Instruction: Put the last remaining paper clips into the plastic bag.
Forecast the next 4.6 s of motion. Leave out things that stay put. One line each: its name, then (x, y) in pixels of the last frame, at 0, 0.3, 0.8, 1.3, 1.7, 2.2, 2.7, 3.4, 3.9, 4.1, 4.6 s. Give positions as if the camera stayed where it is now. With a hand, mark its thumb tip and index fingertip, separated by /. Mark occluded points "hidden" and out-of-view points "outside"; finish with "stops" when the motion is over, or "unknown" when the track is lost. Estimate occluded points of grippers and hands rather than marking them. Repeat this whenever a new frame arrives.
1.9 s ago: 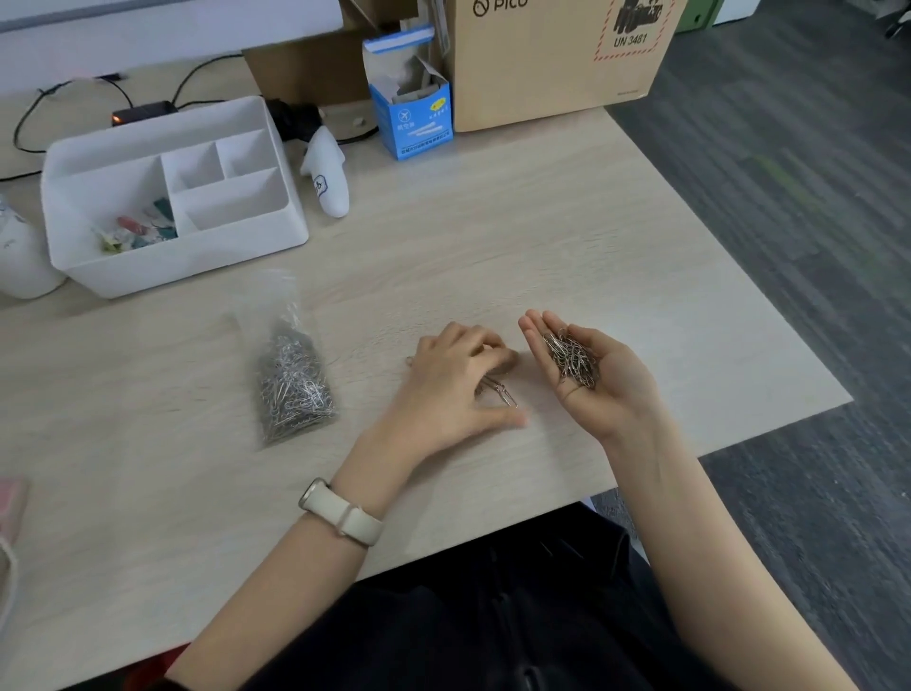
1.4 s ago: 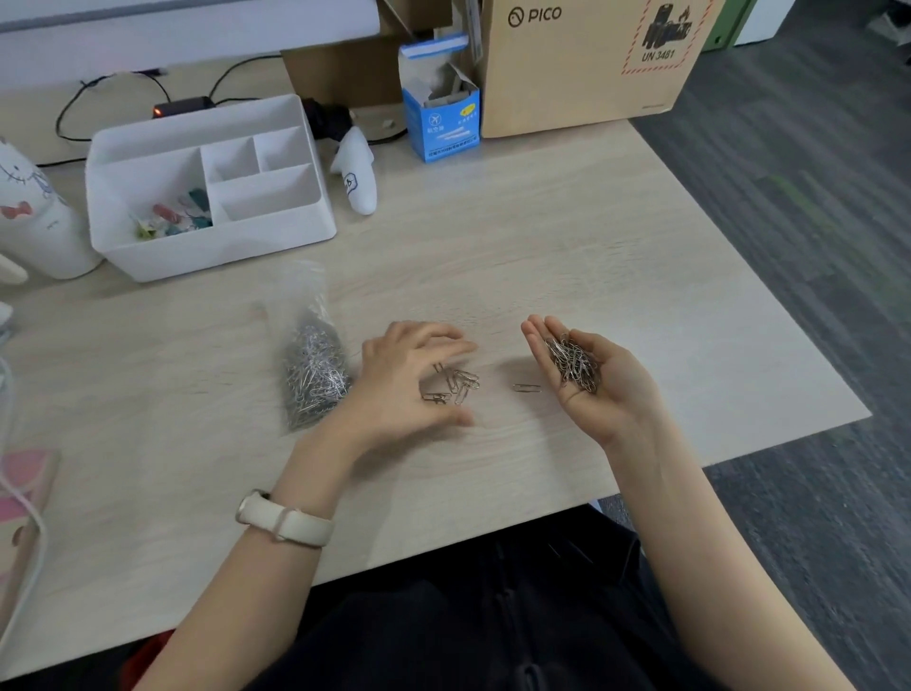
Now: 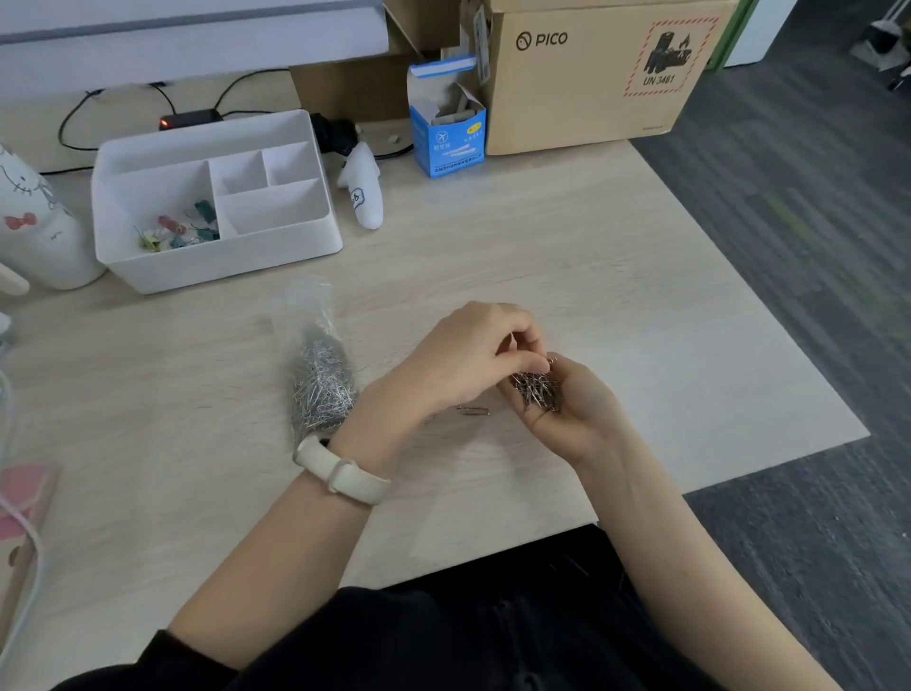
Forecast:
handful of silver paper clips: (535, 388) (544, 381) (557, 384) (559, 386) (560, 384) (551, 384) (557, 383) (589, 385) (592, 384) (599, 384) (568, 377)
silver paper clip: (473, 410) (473, 410) (473, 410) (473, 410) (473, 410) (473, 410) (473, 410) (473, 410) (473, 410) (544, 406) (505, 353)
silver paper clip: hidden (456, 394) (462, 389) (488, 395) (488, 395) (488, 395) (488, 395) hidden hidden hidden hidden
silver paper clip: hidden (431, 414) (450, 397) (477, 385) (491, 361) hidden hidden hidden hidden hidden hidden
left hand: (548, 365)/(540, 362) (493, 324)/(488, 318) (482, 398)/(460, 379) (466, 393)/(459, 392) (488, 358)/(475, 361) (532, 332)/(529, 322) (464, 406)/(449, 401) (509, 386)/(499, 383) (568, 329)/(569, 306) (541, 397)/(533, 378) (503, 355)/(499, 352)
right hand: (521, 355)/(505, 343) (527, 347)/(508, 340) (541, 352)/(519, 342) (544, 354)/(521, 345) (545, 354)/(523, 343) (533, 352)/(518, 345) (538, 353)/(520, 348) (572, 354)/(557, 348) (575, 350)/(556, 343) (581, 354)/(564, 346) (552, 349)/(529, 340)

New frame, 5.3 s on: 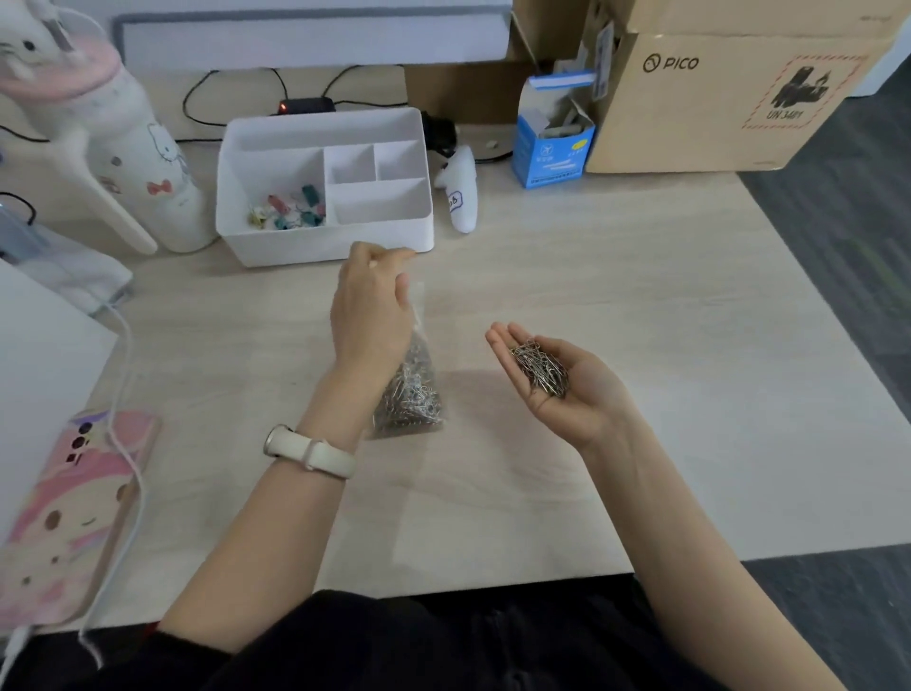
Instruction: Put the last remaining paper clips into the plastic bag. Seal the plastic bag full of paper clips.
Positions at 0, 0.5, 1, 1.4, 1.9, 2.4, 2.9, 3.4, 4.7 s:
clear plastic bag of paper clips: (411, 379) (415, 371) (471, 396) (485, 400) (466, 384) (453, 349) (472, 339) stops
handful of silver paper clips: (539, 368) (553, 321) (600, 377) (587, 381) hidden hidden hidden hidden hidden
left hand: (396, 276)/(410, 251) (459, 280)/(466, 287) (553, 349)/(564, 358) (563, 355)/(576, 367) (522, 320)/(530, 331) (478, 266)/(488, 276) (461, 267)/(466, 278) (466, 279)/(454, 288) (441, 277)/(442, 279)
right hand: (526, 344)/(501, 329) (542, 299)/(516, 282) (586, 348)/(559, 339) (561, 348)/(523, 350) (553, 270)/(498, 332) (508, 279)/(498, 283) (511, 270)/(511, 275) (519, 277)/(519, 253) (514, 281)/(517, 285)

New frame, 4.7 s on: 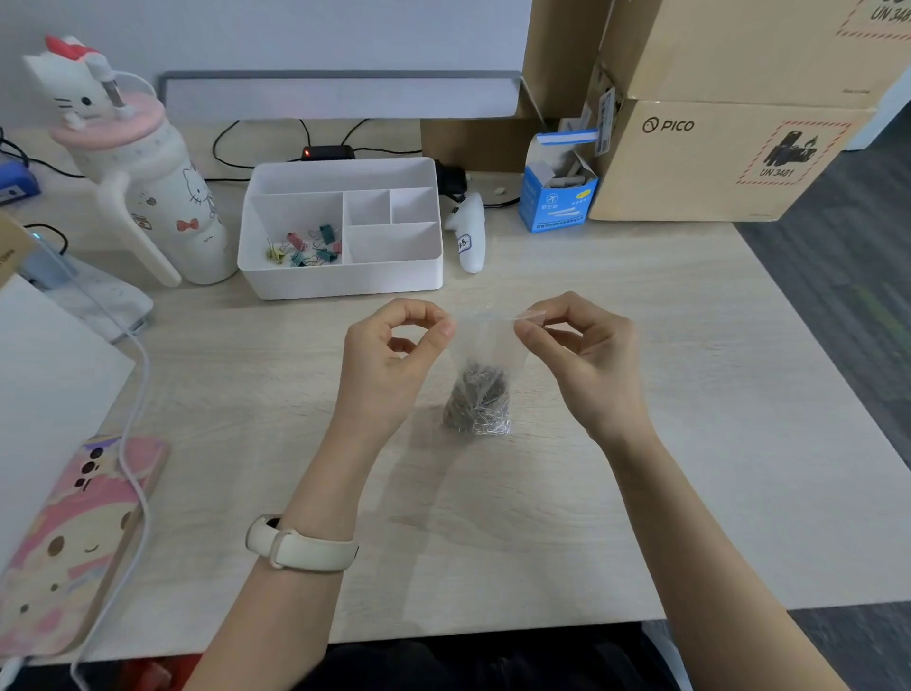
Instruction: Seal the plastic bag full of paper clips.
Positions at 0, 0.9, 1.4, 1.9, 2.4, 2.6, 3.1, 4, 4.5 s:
clear plastic bag of paper clips: (481, 379) (482, 383) (483, 382) (478, 385) (477, 392) (477, 397) (481, 411) (489, 463) (478, 445)
left hand: (450, 319)/(451, 322) (456, 323)/(448, 304) (448, 324)/(446, 325) (460, 337)/(460, 329) (476, 344)/(472, 341) (483, 345)/(477, 348) (476, 367)/(466, 367) (469, 417)/(460, 421) (459, 402)/(466, 376)
right hand: (520, 325)/(523, 328) (513, 326)/(518, 330) (508, 326)/(513, 329) (513, 341)/(520, 341) (503, 343)/(505, 345) (495, 349)/(500, 351) (516, 370)/(526, 375) (500, 424)/(504, 429) (492, 414)/(498, 418)

